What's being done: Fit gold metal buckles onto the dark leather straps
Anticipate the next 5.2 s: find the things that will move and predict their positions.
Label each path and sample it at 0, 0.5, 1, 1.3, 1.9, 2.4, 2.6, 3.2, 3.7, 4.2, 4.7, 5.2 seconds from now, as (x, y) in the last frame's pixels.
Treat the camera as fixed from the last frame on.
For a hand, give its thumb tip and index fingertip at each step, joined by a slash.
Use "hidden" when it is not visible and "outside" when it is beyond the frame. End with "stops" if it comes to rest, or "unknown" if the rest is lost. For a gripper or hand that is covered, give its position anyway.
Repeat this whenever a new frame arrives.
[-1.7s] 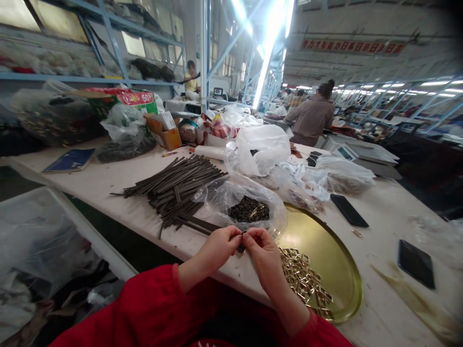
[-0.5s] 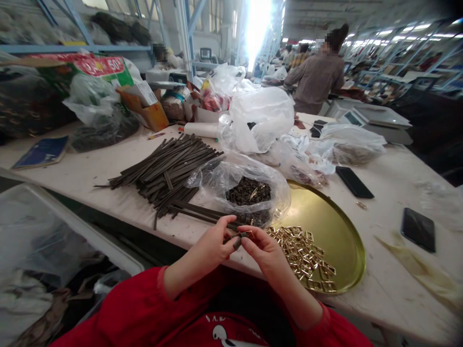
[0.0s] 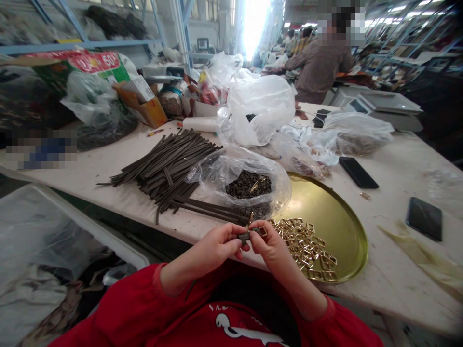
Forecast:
dark leather strap with gold buckle: (245, 237) (245, 269) (247, 278) (250, 272) (234, 208) (209, 206) (208, 205) hidden hidden hidden hidden hidden
dark leather strap: hidden hidden hidden hidden hidden hidden hidden (253, 225) (195, 249) (197, 237) (206, 263) (234, 231)
small dark keeper loop: hidden hidden hidden hidden hidden hidden hidden hidden hidden (238, 183) (253, 207) (255, 223)
left hand: (244, 244)/(248, 237) (245, 275)/(253, 263) (245, 284)/(238, 301) (246, 280)/(244, 292) (231, 210)/(232, 211) (180, 166)/(182, 169) (179, 166)/(180, 167) (200, 242)/(207, 241) (216, 226)/(222, 221) (216, 218)/(223, 213) (228, 241)/(239, 235) (229, 237)/(237, 239)
right hand: (250, 233)/(251, 232) (254, 268)/(250, 267) (255, 274)/(252, 273) (260, 269)/(247, 266) (240, 216)/(239, 208) (236, 215)/(238, 201) (239, 220)/(241, 205) (281, 211)/(277, 212) (244, 184)/(241, 183) (240, 185)/(241, 186) (254, 206)/(254, 202) (259, 222)/(257, 218)

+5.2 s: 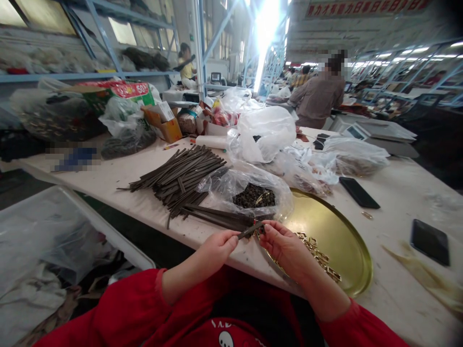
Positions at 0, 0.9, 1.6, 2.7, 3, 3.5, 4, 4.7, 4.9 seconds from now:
dark leather strap: (243, 234) (243, 236) (248, 254) (250, 235) (254, 237) (258, 234) (248, 230) (244, 224) (244, 226)
gold metal buckle: hidden hidden hidden hidden (287, 233) (280, 240) (259, 239) (255, 227) (253, 231)
small dark keeper loop: (262, 227) (258, 228) (251, 252) hidden hidden hidden hidden hidden hidden
left hand: (238, 239)/(245, 243) (238, 239)/(242, 249) (250, 258)/(248, 275) (248, 240)/(246, 249) (251, 243)/(249, 253) (265, 241)/(260, 247) (259, 239)/(256, 241) (251, 232)/(248, 235) (252, 233)/(248, 236)
right hand: (265, 226)/(264, 224) (262, 227)/(261, 224) (252, 254)/(252, 251) (291, 238)/(290, 240) (293, 236)/(292, 238) (284, 242)/(283, 243) (263, 242)/(260, 238) (252, 232)/(251, 242) (252, 234)/(249, 238)

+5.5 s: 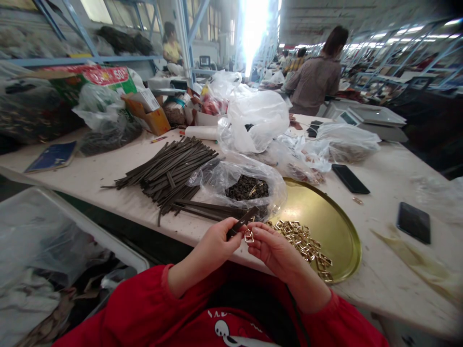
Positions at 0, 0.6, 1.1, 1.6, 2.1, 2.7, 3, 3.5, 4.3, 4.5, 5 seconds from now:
dark leather strap: (237, 227) (236, 227) (237, 229) (238, 231) (243, 236) (241, 235) (241, 235) (238, 245) (246, 264) (248, 260) (241, 253)
gold metal buckle: (249, 236) (246, 232) (246, 231) (254, 227) (241, 240) (239, 241) (237, 241) (240, 247) (248, 261) (250, 260) (247, 253)
left hand: (243, 234)/(245, 232) (244, 237)/(242, 242) (247, 235)/(243, 242) (234, 238)/(235, 246) (240, 243)/(241, 247) (241, 241)/(238, 245) (241, 242)/(238, 245) (239, 250)/(234, 253) (250, 263)/(243, 262) (248, 264)/(243, 262) (243, 260)/(243, 263)
right hand: (251, 231)/(250, 228) (245, 234)/(247, 225) (245, 232)/(246, 228) (258, 228)/(258, 221) (244, 237)/(243, 234) (243, 234)/(239, 237) (240, 236)/(237, 235) (249, 250)/(240, 248) (251, 270)/(255, 271) (253, 263)/(262, 265) (251, 257)/(251, 258)

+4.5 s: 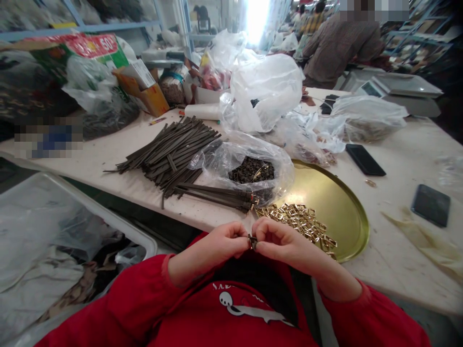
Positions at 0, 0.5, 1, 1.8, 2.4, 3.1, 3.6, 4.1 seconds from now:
dark leather strap: (250, 241) (243, 235) (243, 229) (248, 226) (245, 231) (246, 226) (234, 208) (232, 206)
gold metal buckle: (252, 241) (249, 234) (246, 231) (252, 226) (251, 228) (251, 224) (246, 203) (245, 202)
left hand: (250, 245)/(245, 243) (245, 241)/(245, 244) (246, 234)/(246, 239) (244, 229)/(247, 238) (247, 236)/(248, 236) (249, 231)/(258, 223) (240, 208)/(242, 211) (238, 206)/(240, 210)
right hand: (255, 245)/(264, 246) (253, 238)/(253, 239) (254, 242)/(247, 237) (257, 228)/(255, 223) (256, 234)/(255, 227) (252, 218)/(253, 214) (260, 175)/(257, 175) (256, 173)/(257, 172)

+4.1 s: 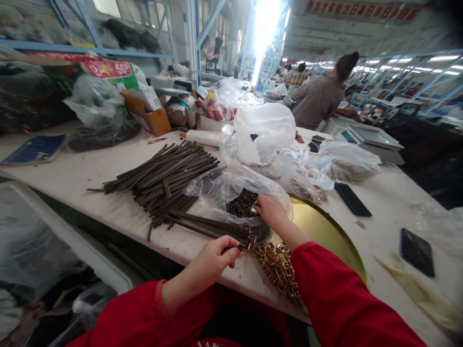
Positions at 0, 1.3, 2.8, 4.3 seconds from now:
dark leather strap: (233, 249) (245, 255) (247, 279) (242, 311)
gold metal buckle: (247, 246) (249, 249) (257, 272) (259, 302)
small dark keeper loop: (255, 205) (249, 257) (248, 283) (245, 313)
left hand: (240, 250)/(241, 253) (246, 266)/(246, 274) (247, 282)/(246, 277) (244, 313)/(241, 310)
right hand: (256, 207)/(257, 206) (251, 262)/(252, 260) (255, 280)/(254, 265) (249, 303)/(252, 305)

